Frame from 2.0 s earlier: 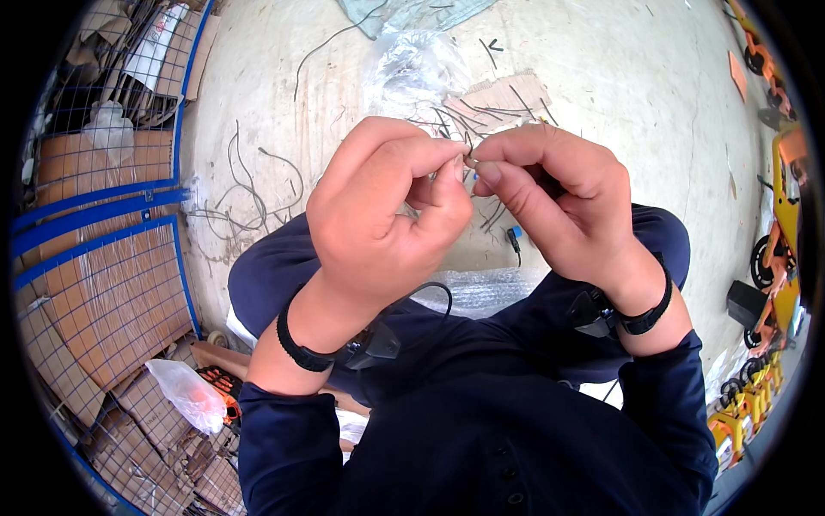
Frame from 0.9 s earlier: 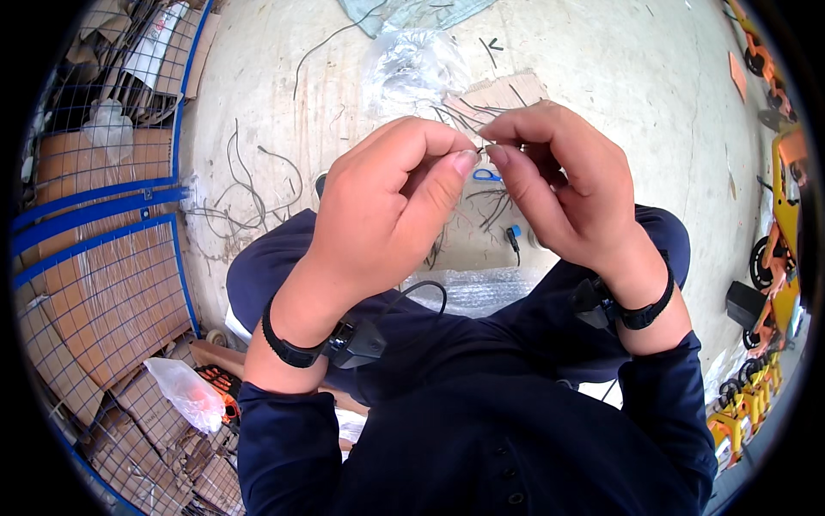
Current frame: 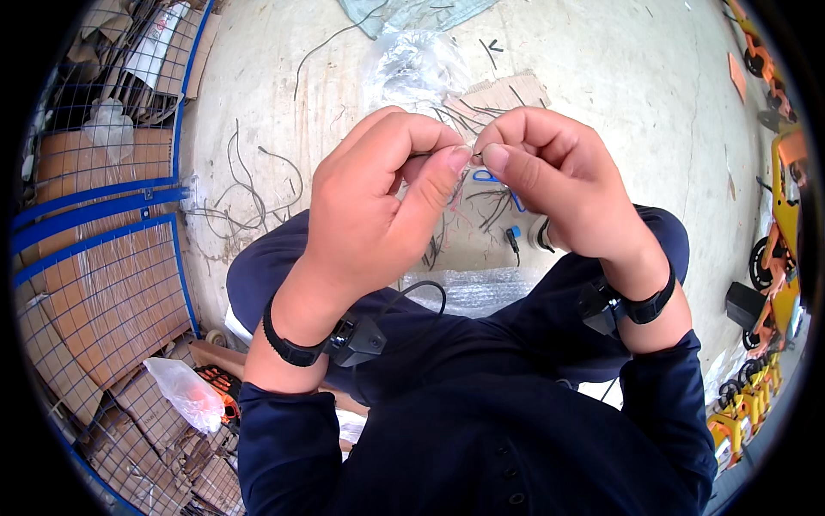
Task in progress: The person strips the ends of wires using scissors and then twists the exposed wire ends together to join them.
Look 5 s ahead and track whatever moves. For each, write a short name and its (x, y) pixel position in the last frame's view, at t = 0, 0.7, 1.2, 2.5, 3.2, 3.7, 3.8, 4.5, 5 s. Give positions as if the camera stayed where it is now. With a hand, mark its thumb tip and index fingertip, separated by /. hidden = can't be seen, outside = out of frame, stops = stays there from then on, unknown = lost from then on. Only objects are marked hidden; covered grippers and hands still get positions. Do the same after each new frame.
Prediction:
thin black wire: (473, 155) (461, 155) (479, 160) (473, 183) (471, 173) (484, 164) (484, 162) (485, 163) (458, 175)
left hand: (458, 154)/(448, 145) (449, 136)/(440, 124) (459, 165)/(465, 156) (459, 186)/(458, 180) (441, 167)/(443, 163) (464, 175)/(469, 156) (462, 173)/(466, 155) (456, 168)/(462, 155) (435, 180)/(429, 181)
right hand: (493, 157)/(483, 159) (491, 161)/(485, 169) (493, 163)/(486, 173) (493, 187)/(488, 188) (507, 188)/(504, 193) (503, 169)/(495, 176) (500, 166)/(493, 172) (512, 166)/(500, 164) (495, 186)/(484, 170)

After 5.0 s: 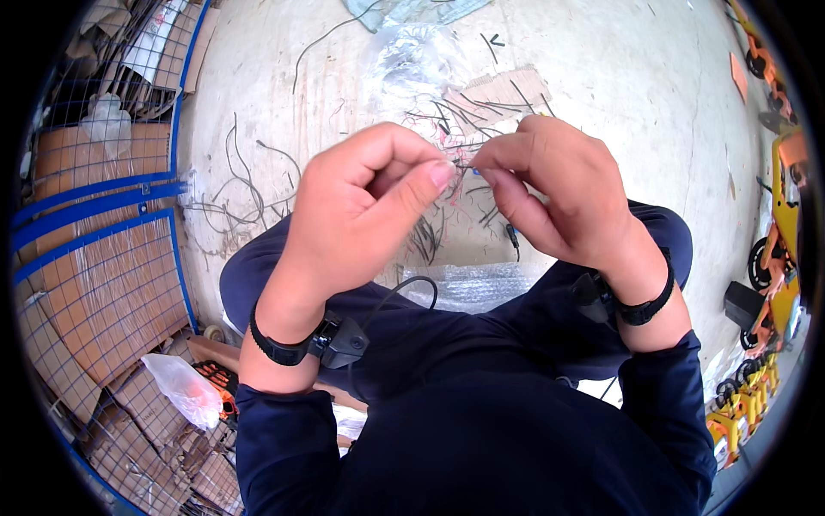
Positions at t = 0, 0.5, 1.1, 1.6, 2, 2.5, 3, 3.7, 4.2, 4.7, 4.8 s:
thin black wire: (462, 166) (423, 149) (404, 135) (443, 149) (464, 117) (466, 129) (465, 136) (456, 134) (458, 132) (456, 122) (457, 121)
left hand: (438, 172)/(432, 173) (367, 117)/(362, 120) (333, 109)/(341, 129) (419, 154)/(408, 136) (442, 173)/(453, 153) (438, 182)/(449, 166) (430, 183)/(445, 170) (428, 174)/(444, 160) (452, 178)/(447, 158) (465, 166)/(459, 164) (464, 165)/(457, 166)
right hand: (499, 179)/(488, 161) (489, 192)/(477, 201) (484, 163)/(471, 151) (477, 185)/(461, 188) (484, 178)/(478, 175) (484, 184)/(481, 180) (480, 184)/(475, 185) (482, 179)/(475, 187) (486, 183)/(477, 191) (483, 178)/(482, 181) (483, 177)/(484, 180)

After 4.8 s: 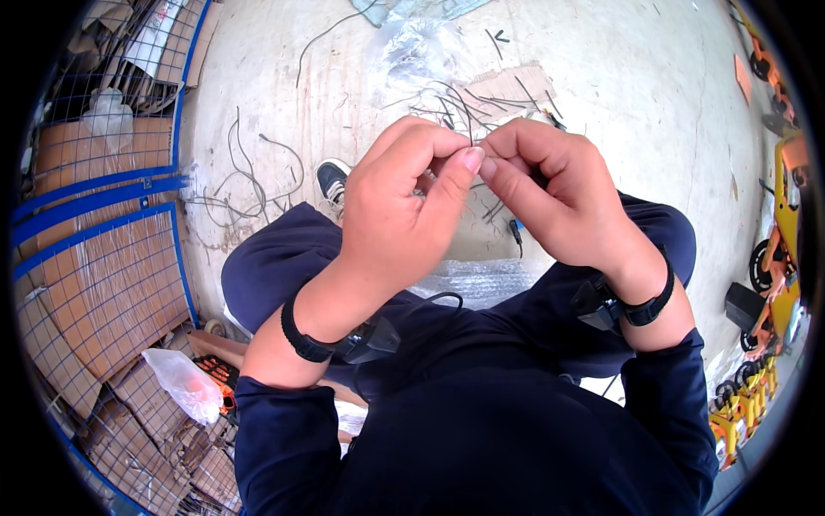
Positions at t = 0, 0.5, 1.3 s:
thin black wire: (465, 114) (446, 113) (489, 227)
left hand: (472, 157)/(465, 158) (459, 153)/(445, 159) (477, 205)/(469, 240)
right hand: (492, 170)/(492, 173) (485, 166)/(486, 155) (509, 218)/(493, 223)

